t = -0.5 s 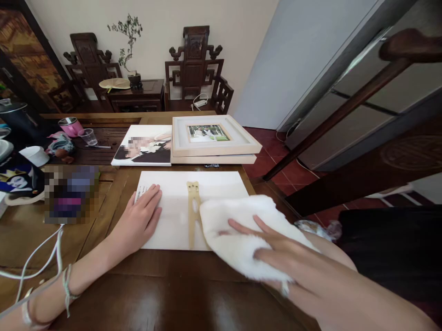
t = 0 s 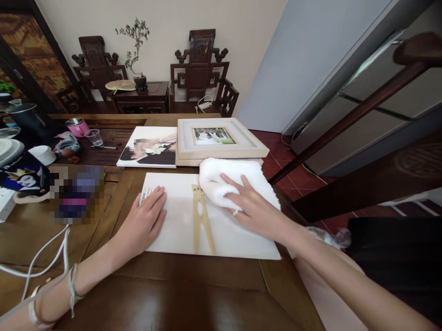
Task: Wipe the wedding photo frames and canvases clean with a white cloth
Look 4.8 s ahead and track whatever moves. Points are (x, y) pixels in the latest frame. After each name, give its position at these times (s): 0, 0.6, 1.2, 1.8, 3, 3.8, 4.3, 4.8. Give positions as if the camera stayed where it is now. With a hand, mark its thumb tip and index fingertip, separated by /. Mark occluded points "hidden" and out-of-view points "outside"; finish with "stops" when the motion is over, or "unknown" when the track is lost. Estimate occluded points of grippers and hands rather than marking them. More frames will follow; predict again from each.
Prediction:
white fluffy cloth: (235, 182) (256, 260) (209, 197) (207, 202) (194, 185) (201, 202) (167, 184) (233, 189)
left hand: (163, 212)/(169, 196) (163, 211)/(169, 196) (163, 211)/(169, 196) (163, 211)/(169, 195) (160, 203)/(162, 184) (163, 206)/(164, 191) (164, 210)/(167, 194) (163, 212)/(166, 194)
right hand: (227, 205)/(218, 207) (284, 310)/(261, 302) (202, 231)/(185, 224) (209, 227)/(186, 221) (182, 207)/(171, 202) (200, 226)/(190, 228) (147, 172)/(149, 181) (221, 172)/(218, 182)

